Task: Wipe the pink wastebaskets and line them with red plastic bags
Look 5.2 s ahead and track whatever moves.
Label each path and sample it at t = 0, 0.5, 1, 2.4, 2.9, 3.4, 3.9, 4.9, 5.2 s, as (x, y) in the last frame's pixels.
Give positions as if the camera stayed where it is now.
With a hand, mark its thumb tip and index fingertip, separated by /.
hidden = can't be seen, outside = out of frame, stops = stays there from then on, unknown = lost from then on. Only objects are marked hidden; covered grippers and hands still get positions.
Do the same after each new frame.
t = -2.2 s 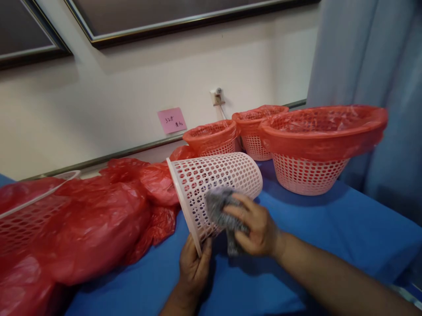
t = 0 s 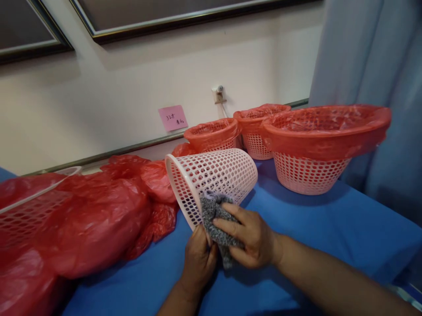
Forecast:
gray speckled cleaning cloth: (218, 224) (247, 182) (220, 225) (217, 232) (261, 186) (220, 230) (261, 186) (224, 214) (216, 234)
left hand: (217, 237)/(223, 229) (219, 235)/(225, 228) (206, 236)/(209, 223) (218, 239)/(214, 220) (211, 233)/(215, 223) (219, 241)/(220, 225) (212, 232)/(215, 219) (218, 232)/(224, 224) (211, 239)/(213, 225)
right hand: (231, 245)/(212, 223) (250, 192)/(246, 172) (237, 238)/(217, 221) (232, 254)/(210, 239) (262, 176)/(262, 165) (234, 250)/(212, 231) (262, 179)/(262, 167) (235, 226)/(223, 206) (234, 244)/(215, 229)

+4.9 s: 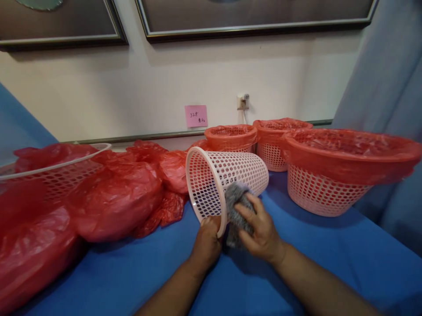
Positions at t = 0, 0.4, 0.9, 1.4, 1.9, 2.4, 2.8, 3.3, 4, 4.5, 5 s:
gray speckled cleaning cloth: (237, 210) (227, 226) (239, 208) (235, 215) (230, 223) (249, 204) (226, 232) (259, 199) (265, 195) (226, 242) (270, 196)
left hand: (225, 227)/(231, 221) (219, 231)/(222, 219) (226, 229)/(234, 220) (227, 229)/(233, 222) (215, 231)/(219, 221) (223, 238)/(231, 234) (220, 235)/(225, 225) (224, 232)/(231, 223) (226, 232)/(234, 226) (224, 235)/(225, 223) (225, 232)/(231, 223)
right hand: (245, 224)/(237, 202) (242, 240)/(227, 221) (247, 223)/(241, 200) unknown

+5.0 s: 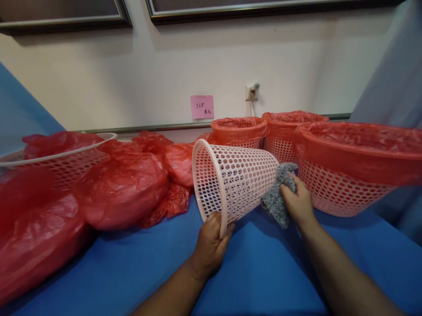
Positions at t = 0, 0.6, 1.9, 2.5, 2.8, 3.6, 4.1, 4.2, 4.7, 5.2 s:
gray speckled cleaning cloth: (280, 192) (281, 192) hidden (234, 225) (282, 191) (238, 220) (273, 189) (278, 190) (257, 187) (230, 199)
left hand: (232, 226)/(238, 217) (235, 227)/(242, 221) (234, 227)/(240, 225) (230, 225)/(233, 214) (227, 219)/(231, 208) (243, 220)/(240, 202) (232, 214)/(235, 204) (233, 218)/(238, 206) (228, 216)/(233, 205) (230, 222)/(235, 212)

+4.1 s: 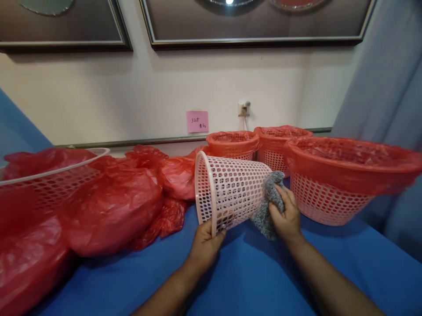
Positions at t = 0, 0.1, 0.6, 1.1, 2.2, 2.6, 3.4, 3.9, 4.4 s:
pale pink perforated wastebasket: (231, 190) (230, 193) (226, 191) (226, 190) (223, 190) (221, 190) (223, 194) (223, 190) (220, 190)
gray speckled cleaning cloth: (270, 202) (274, 203) (254, 201) (229, 214) (240, 213) (257, 196) (270, 197) (236, 232) (261, 200)
left hand: (231, 230)/(234, 219) (232, 234)/(237, 221) (227, 233)/(231, 220) (230, 239)/(234, 228) (228, 238)/(231, 224) (228, 240)/(233, 223) (219, 238)/(223, 224) (229, 248)/(235, 236) (224, 238)/(226, 222)
right hand: (272, 201)/(274, 184) (275, 195)/(281, 182) (260, 205)/(257, 188) (231, 239)/(226, 211) (248, 227)/(243, 202) (259, 205)/(257, 185) (270, 194)/(269, 180) (247, 252)/(234, 226) (263, 198)/(262, 180)

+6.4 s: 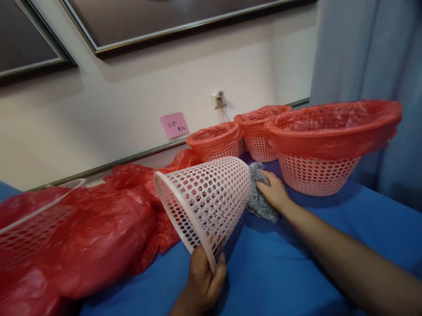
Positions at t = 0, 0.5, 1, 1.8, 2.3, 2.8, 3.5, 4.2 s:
pale pink perforated wastebasket: (204, 202) (205, 200) (207, 196) (208, 201) (211, 198) (207, 201) (210, 197) (211, 194)
gray speckled cleaning cloth: (260, 191) (240, 204) (236, 213) (264, 189) (231, 242) (264, 189) (236, 213) (227, 234)
left hand: (220, 255)/(224, 235) (227, 256)/(234, 240) (229, 258)/(240, 242) (228, 255)/(235, 239) (232, 263)/(233, 247) (222, 256)/(228, 239) (216, 249)/(220, 233) (228, 253)/(233, 255)
right hand: (258, 183)/(254, 170) (249, 213)/(239, 193) (251, 227)/(234, 206) (263, 178)/(259, 168) (249, 270)/(226, 257) (262, 180)/(258, 169) (246, 225)/(232, 206) (243, 263)/(224, 242)

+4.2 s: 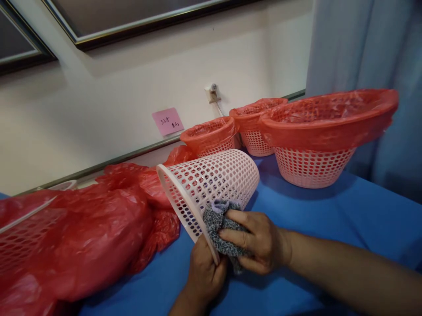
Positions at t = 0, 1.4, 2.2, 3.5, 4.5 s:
gray speckled cleaning cloth: (223, 231) (255, 166) (256, 182) (254, 181) (231, 210)
left hand: (225, 250)/(230, 251) (224, 244)/(234, 239) (219, 243)/(226, 232) (219, 248)/(227, 234) (232, 256)/(241, 235)
right hand: (240, 259)/(219, 240) (258, 183)/(258, 153) (255, 181)/(251, 165) (256, 186)/(250, 168) (248, 229)/(231, 209)

